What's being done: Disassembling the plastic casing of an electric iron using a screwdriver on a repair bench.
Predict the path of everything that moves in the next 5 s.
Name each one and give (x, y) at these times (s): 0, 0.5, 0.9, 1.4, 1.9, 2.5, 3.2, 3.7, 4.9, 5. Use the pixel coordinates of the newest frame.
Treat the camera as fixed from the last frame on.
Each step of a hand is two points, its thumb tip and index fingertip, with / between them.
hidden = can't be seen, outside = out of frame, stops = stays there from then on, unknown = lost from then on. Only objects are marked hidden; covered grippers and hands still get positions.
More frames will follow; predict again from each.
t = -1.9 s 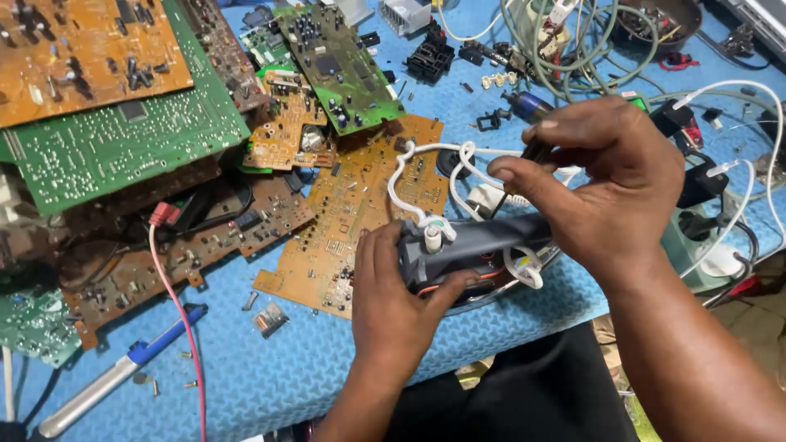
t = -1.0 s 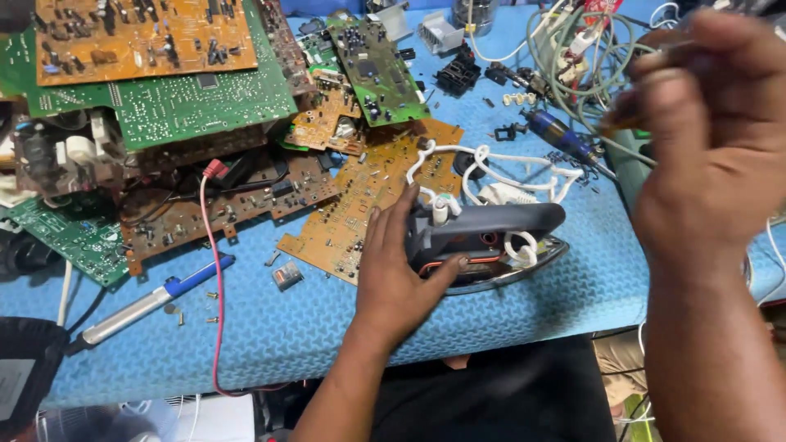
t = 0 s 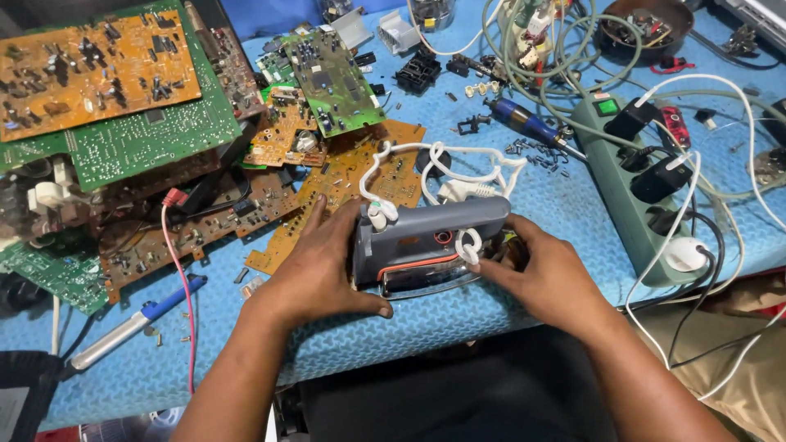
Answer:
grey electric iron: (432, 246) (435, 245) (433, 248) (388, 224) (401, 211) (406, 211) (411, 205) (410, 207) (402, 207) (401, 207)
small amber-handled screwdriver: (541, 274) (541, 276) (540, 277) (498, 237) (449, 168) (440, 183) (520, 188) (478, 237) (487, 223) (487, 223)
large blue-handled screwdriver: (534, 128) (534, 128) (534, 128) (534, 128) (534, 128) (534, 128) (534, 128) (534, 128) (525, 80) (530, 76)
white iron power cord: (436, 153) (429, 158) (424, 161) (363, 159) (324, 179) (320, 186) stops
left hand: (389, 316)/(360, 199) (393, 317)/(364, 203) (400, 326)/(368, 215) (393, 307)/(304, 220) (446, 292)/(351, 251) (440, 281)/(384, 244) (432, 285)/(394, 242) (429, 282)/(395, 246) (420, 285)/(395, 253) (420, 286)/(394, 253)
right hand: (475, 266)/(494, 217) (477, 290)/(506, 208) (489, 286)/(509, 223) (445, 247)/(462, 180) (433, 200)/(422, 151) (429, 197)/(418, 179) (500, 196)/(486, 158) (481, 194)/(474, 164) (475, 50)/(475, 17) (480, 42)/(481, 1)

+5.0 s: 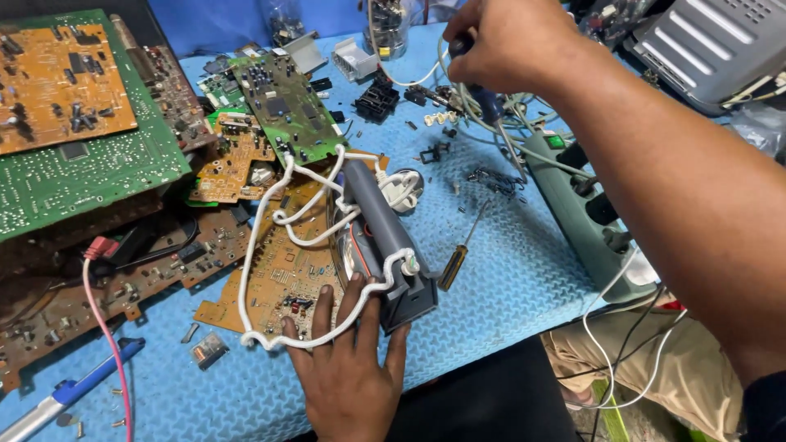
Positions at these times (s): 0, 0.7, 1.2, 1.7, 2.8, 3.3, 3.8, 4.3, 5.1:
grey electric iron: (381, 243) (394, 248) (394, 248) (395, 250) (395, 219) (407, 230) (411, 233) (407, 242) (406, 240)
large blue-handled screwdriver: (489, 106) (664, 152) (571, 309) (587, 340) (580, 357) (567, 359) (561, 356) (570, 360) (572, 348)
left hand: (406, 326)/(376, 292) (417, 357)/(401, 331) (411, 356)/(446, 246) (373, 278)/(443, 260) (384, 239)/(428, 198) (414, 252)/(438, 211) (405, 261)/(467, 183) (419, 293)/(434, 227) (422, 289)/(437, 228)
right hand: (452, 75)/(450, 36) (745, 179)/(755, 157) (641, 352)/(598, 312) (623, 388)/(604, 341) (607, 407)/(612, 352) (591, 405)/(595, 355) (586, 401)/(587, 354) (593, 403)/(593, 353) (603, 388)/(588, 340)

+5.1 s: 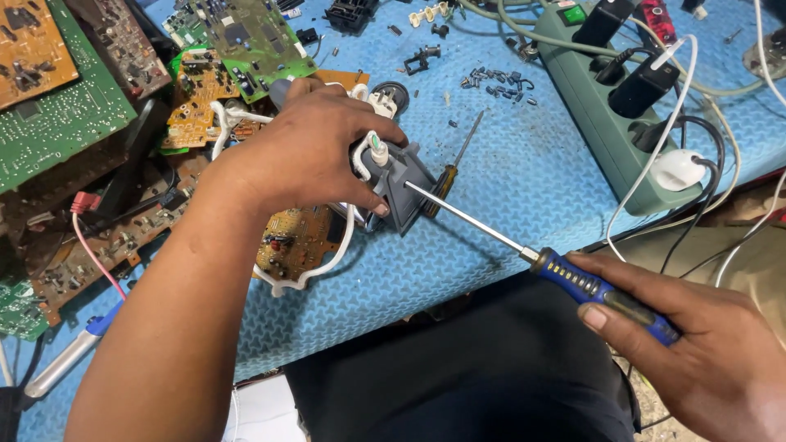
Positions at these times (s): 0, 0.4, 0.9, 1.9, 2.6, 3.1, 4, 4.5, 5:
grey electric iron: (375, 166) (378, 165) (380, 165) (369, 163) (367, 162) (376, 162) (355, 166) (350, 167) (349, 166)
large blue-handled screwdriver: (560, 270) (558, 272) (560, 275) (582, 279) (581, 261) (581, 254) (551, 234) (571, 237) (562, 228)
white iron power cord: (313, 270) (313, 270) (313, 270) (321, 234) (319, 238) (326, 237) (316, 272) stops
left hand: (383, 217)/(399, 147) (382, 216)/(400, 145) (383, 216)/(400, 144) (342, 199)/(366, 127) (342, 191)/(356, 121) (351, 192)/(365, 123) (378, 207)/(388, 126) (376, 212)/(395, 133) (374, 212)/(394, 135)
right hand: (588, 313)/(579, 260) (586, 294)/(570, 257) (581, 321)/(571, 258) (627, 333)/(617, 266) (602, 308)/(608, 259) (609, 302)/(607, 246) (591, 282)/(571, 237) (601, 261)/(590, 204) (585, 260)/(574, 208)

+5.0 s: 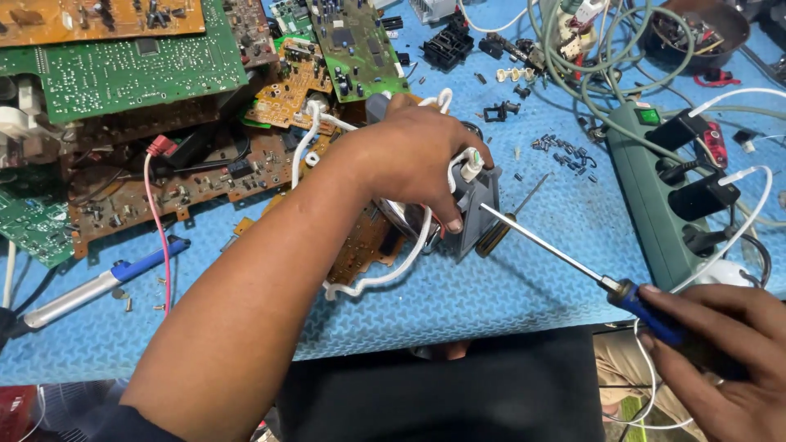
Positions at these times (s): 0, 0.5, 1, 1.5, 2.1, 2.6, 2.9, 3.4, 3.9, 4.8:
large blue-handled screwdriver: (634, 301) (635, 305) (643, 298) (641, 299) (642, 302) (647, 303) (645, 304) (647, 308) (638, 312) (594, 238)
right hand: (650, 337)/(652, 285) (646, 344)/(653, 292) (668, 344)/(676, 299) (661, 343)/(689, 274) (666, 356)/(681, 310) (660, 363)/(719, 266) (690, 350)/(694, 297) (677, 359)/(692, 316) (635, 362)/(685, 275) (592, 289)/(596, 244)

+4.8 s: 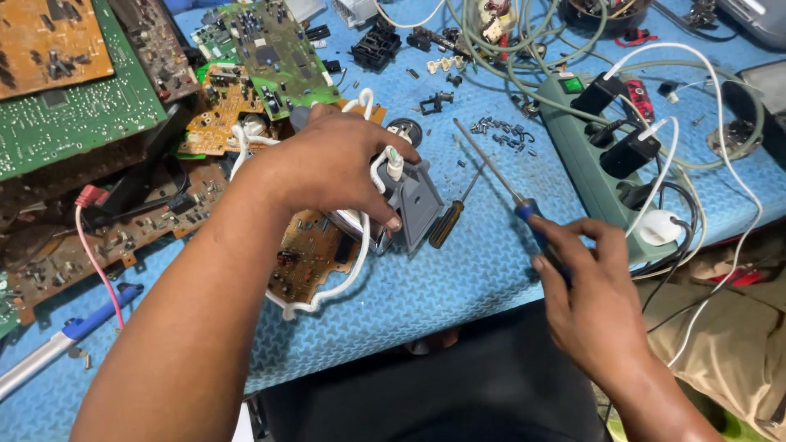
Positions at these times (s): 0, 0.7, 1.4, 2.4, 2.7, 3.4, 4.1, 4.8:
grey electric iron: (383, 190) (385, 186) (385, 185) (378, 177) (364, 178) (377, 189) stops
large blue-handled screwdriver: (528, 215) (503, 174) (426, 125) stops
white iron power cord: (338, 290) (338, 290) (338, 290) (338, 290) (264, 179) (231, 94) (213, 126) (237, 166)
left hand: (396, 235)/(415, 163) (397, 235)/(415, 165) (385, 219)/(402, 167) (403, 221)/(357, 174) (362, 216)/(371, 194) (304, 115)/(287, 86) (353, 189)/(376, 133) (394, 231)/(377, 165)
right hand: (540, 262)/(538, 219) (469, 241)/(491, 183) (404, 231)/(432, 172) (413, 228)/(434, 166) (412, 233)/(431, 165) (412, 233)/(430, 162) (403, 231)/(427, 167) (404, 231)/(432, 168)

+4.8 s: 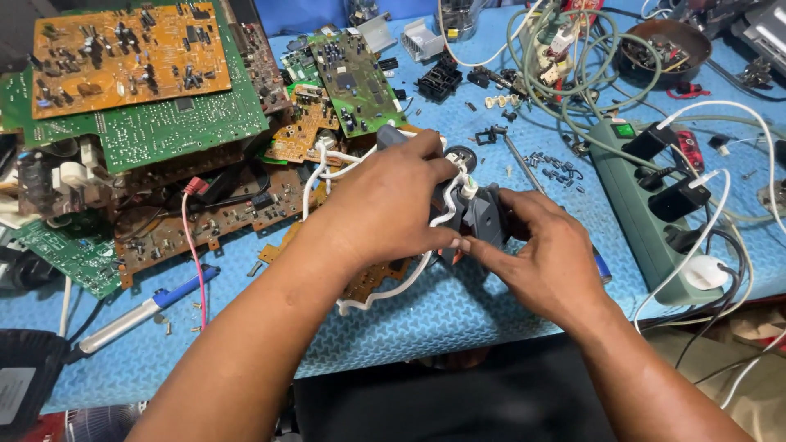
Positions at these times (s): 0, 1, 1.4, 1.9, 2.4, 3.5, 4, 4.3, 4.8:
grey electric iron: (445, 204) (436, 213) (434, 215) (436, 219) (436, 212) (431, 216) (435, 214) (431, 208) (429, 208)
white iron power cord: (329, 172) (321, 157) (319, 155) (315, 146) (297, 178) (313, 171) stops
left hand: (456, 244)/(446, 183) (420, 166)/(445, 142) (426, 159)/(437, 145) (469, 152)/(480, 142) (431, 118)/(445, 99) (435, 213)/(457, 158) (433, 202)/(450, 152) (430, 197)/(451, 152) (432, 200)/(454, 169)
right hand: (465, 244)/(493, 192) (467, 236)/(482, 174) (475, 199)/(458, 178) (472, 196)/(464, 181) (465, 194)/(455, 181) (463, 200)/(454, 186) (462, 191)/(467, 179) (453, 243)/(471, 161) (471, 240)/(469, 180)

